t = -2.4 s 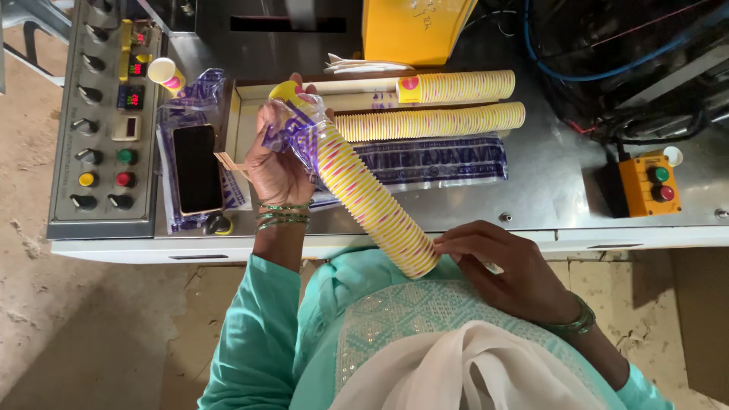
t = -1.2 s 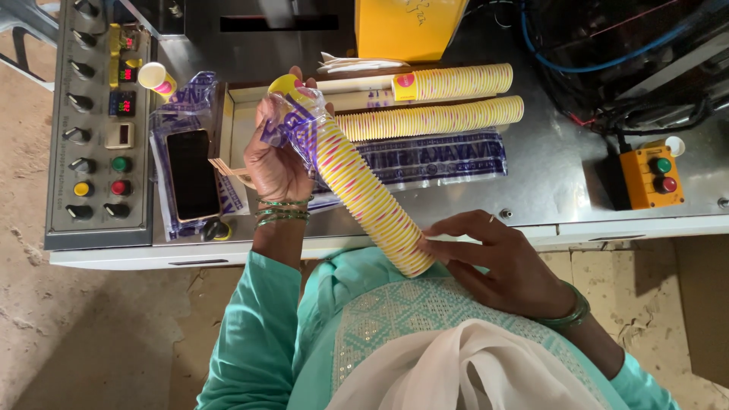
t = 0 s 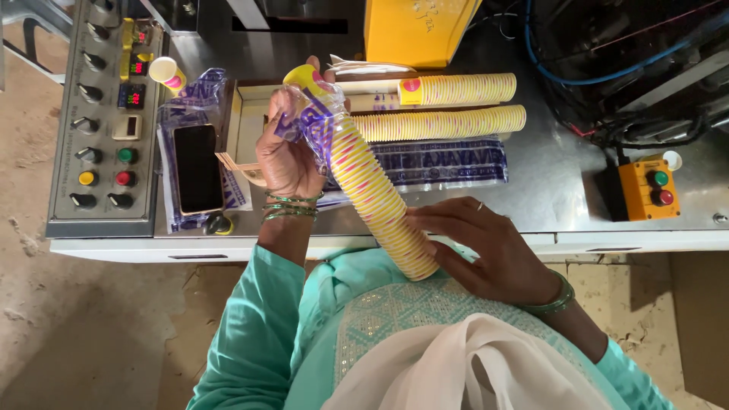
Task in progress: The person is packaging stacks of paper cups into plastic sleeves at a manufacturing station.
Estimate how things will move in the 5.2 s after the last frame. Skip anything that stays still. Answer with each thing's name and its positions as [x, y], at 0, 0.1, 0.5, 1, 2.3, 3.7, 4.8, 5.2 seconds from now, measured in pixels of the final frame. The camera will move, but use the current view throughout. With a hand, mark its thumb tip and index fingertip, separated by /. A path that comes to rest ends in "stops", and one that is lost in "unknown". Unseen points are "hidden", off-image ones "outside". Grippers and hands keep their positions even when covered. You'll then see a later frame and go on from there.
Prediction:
stack of yellow paper cups: [364, 180] [364, 180] [365, 181] [366, 184] [374, 196] [391, 218] [322, 205] [333, 187]
clear purple-printed plastic sleeve: [312, 122] [311, 122] [314, 121] [320, 127] [328, 148] [342, 182] [250, 183] [267, 155]
yellow paper cup: hidden hidden hidden hidden hidden hidden [415, 95] [393, 103]
left hand: [279, 101]/[299, 71] [279, 99]/[298, 72] [282, 98]/[303, 72] [285, 98]/[308, 80] [294, 104]/[306, 89] [306, 146]/[329, 142] [206, 164]/[216, 132] [225, 133]/[236, 98]
right hand: [430, 249]/[413, 220] [426, 246]/[409, 217] [426, 242]/[406, 210] [418, 238]/[399, 205] [399, 224]/[384, 181] [402, 232]/[395, 168] [426, 104]/[426, 81] [392, 114]/[380, 82]

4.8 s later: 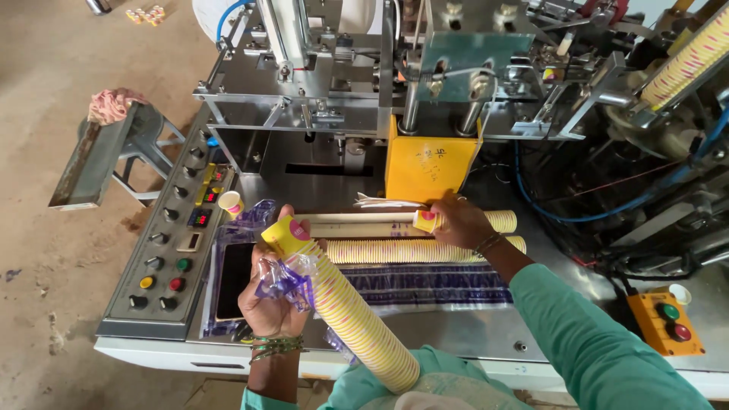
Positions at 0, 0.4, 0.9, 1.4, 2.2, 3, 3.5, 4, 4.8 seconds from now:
stack of yellow paper cups: [344, 305] [355, 290] [371, 299] [369, 252] [338, 227] [384, 261] [400, 266] [424, 286] [403, 255]
clear purple-printed plastic sleeve: [290, 282] [308, 262] [345, 266] [346, 272] [336, 284] [354, 283] [347, 287] [378, 196] [398, 251]
yellow paper cup: [427, 221] [409, 226] [332, 209] hidden hidden hidden hidden hidden hidden
left hand: [262, 266]/[273, 243] [281, 244]/[293, 220] [318, 236]/[333, 231] [316, 232]/[324, 226] [296, 250]/[293, 242] [353, 244]/[355, 240] [357, 197]/[356, 186] [400, 244]/[414, 219] [501, 345]/[509, 338]
right hand: [437, 228]/[435, 211] [409, 235]/[399, 210] [334, 202]/[324, 200] [403, 293]/[400, 246] [404, 217]/[398, 214] [388, 275]/[386, 226] [390, 246]/[379, 188] [411, 265]/[408, 223] [446, 297]/[444, 238]

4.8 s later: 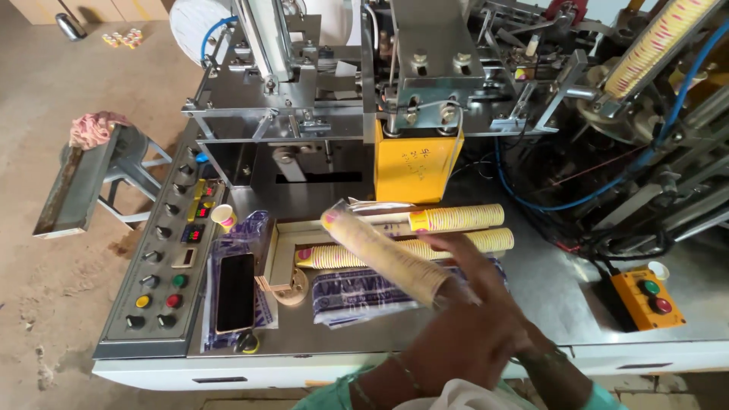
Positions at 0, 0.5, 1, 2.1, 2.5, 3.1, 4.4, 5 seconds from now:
stack of yellow paper cups: [393, 260] [447, 303] [458, 291] [500, 246] [414, 311] [418, 319] outside hidden
clear purple-printed plastic sleeve: [387, 256] [457, 284] [459, 274] [488, 244] [418, 294] [418, 310] outside hidden
stack of yellow paper cups: [457, 219] [457, 219] [457, 219] [457, 219] [457, 219] [457, 219] hidden [323, 238]
left hand: [495, 337]/[501, 330] [463, 339]/[450, 246] [433, 272]/[430, 243] [411, 249]/[413, 242] [433, 270]/[428, 257] [408, 265]/[417, 264] outside outside
right hand: [438, 297]/[431, 240] [464, 280]/[467, 276] [514, 256]/[503, 240] [426, 290]/[424, 285] [446, 253]/[439, 260] [448, 246]/[441, 233] unknown

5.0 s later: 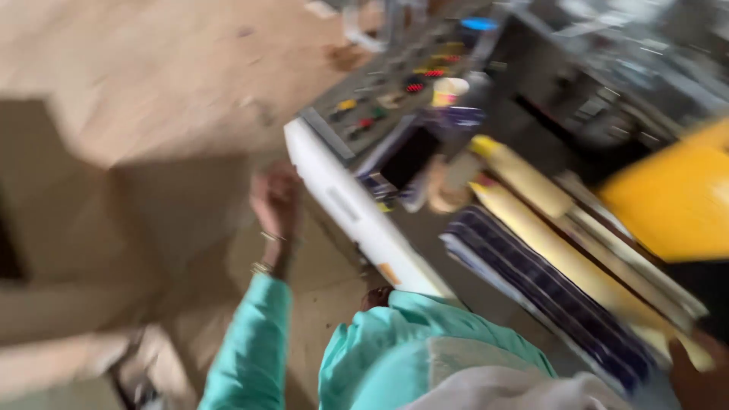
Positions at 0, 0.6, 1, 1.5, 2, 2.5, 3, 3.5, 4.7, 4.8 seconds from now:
stack of yellow paper cups: [521, 177] [521, 177] [521, 177] [521, 177] [521, 177] [521, 177] [513, 179] [517, 177] [535, 189] [535, 189]
stack of yellow paper cups: hidden outside outside outside outside [640, 265] [656, 259] [658, 262] [670, 296] [670, 296]
left hand: [286, 180]/[283, 174] [524, 290]/[539, 291] [533, 272]/[539, 271] [518, 279]/[520, 278] [509, 288]/[513, 287] [521, 257]/[526, 255] [586, 235]/[594, 220] [585, 234]/[591, 218] [513, 280]/[510, 274] [508, 280]/[508, 272]
right hand: [691, 336]/[716, 327] outside outside outside [641, 265]/[692, 267] [673, 298]/[688, 286] [592, 249]/[620, 227] [588, 246]/[617, 223] [547, 321]/[550, 320] [543, 319]/[545, 318]

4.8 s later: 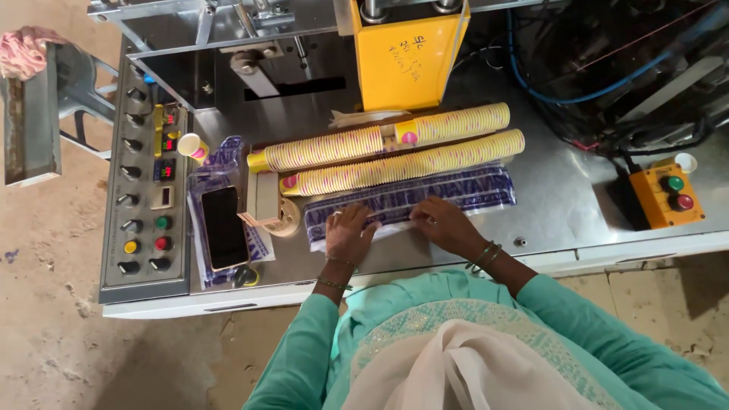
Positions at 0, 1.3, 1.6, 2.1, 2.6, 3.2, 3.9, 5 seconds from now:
clear purple-printed plastic sleeve: [410, 203] [409, 200] [410, 199] [404, 200] [524, 135] [464, 198] [441, 230] [427, 226]
left hand: [375, 221]/[369, 217] [377, 204]/[371, 202] [377, 204]/[369, 207] [367, 220]/[363, 217] [412, 236]/[405, 202] [417, 248]/[411, 204] [387, 216]/[389, 216] [420, 228]/[401, 239]
right hand: [415, 223]/[417, 219] [395, 238]/[388, 215] [402, 233]/[397, 215] [408, 207]/[409, 195] [541, 139]/[542, 137] [719, 138]/[722, 138] [472, 225]/[448, 198] [423, 208]/[421, 193]

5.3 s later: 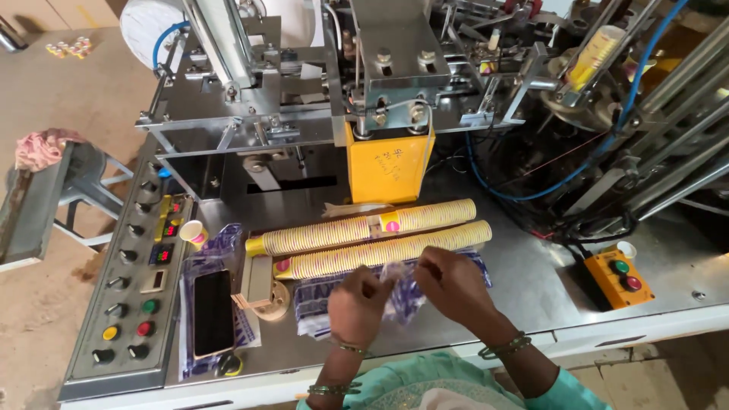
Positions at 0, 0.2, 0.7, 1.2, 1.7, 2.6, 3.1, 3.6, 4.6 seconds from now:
stack of yellow paper cups: [309, 237] [309, 237] [309, 237] [309, 237] [326, 251] [373, 315] [377, 343] [426, 323] [422, 267]
clear purple-printed plastic sleeve: [399, 290] [400, 284] [383, 278] [362, 276] [341, 305] [324, 258] [347, 316] [435, 309] [411, 265]
left hand: [400, 284]/[381, 293] [392, 278]/[380, 283] [375, 273]/[364, 271] [325, 257]/[328, 261] [290, 264]/[285, 265] [349, 215]/[353, 199] [419, 371]/[420, 348] [439, 370]/[428, 290] [370, 280]/[366, 275]
right hand: [413, 276]/[420, 277] [412, 273]/[421, 271] [402, 270]/[404, 265] [374, 300]/[383, 300] [364, 257]/[378, 253] [350, 273]/[346, 229] [432, 368]/[425, 326] [416, 311]/[404, 294] [396, 310]/[395, 306]

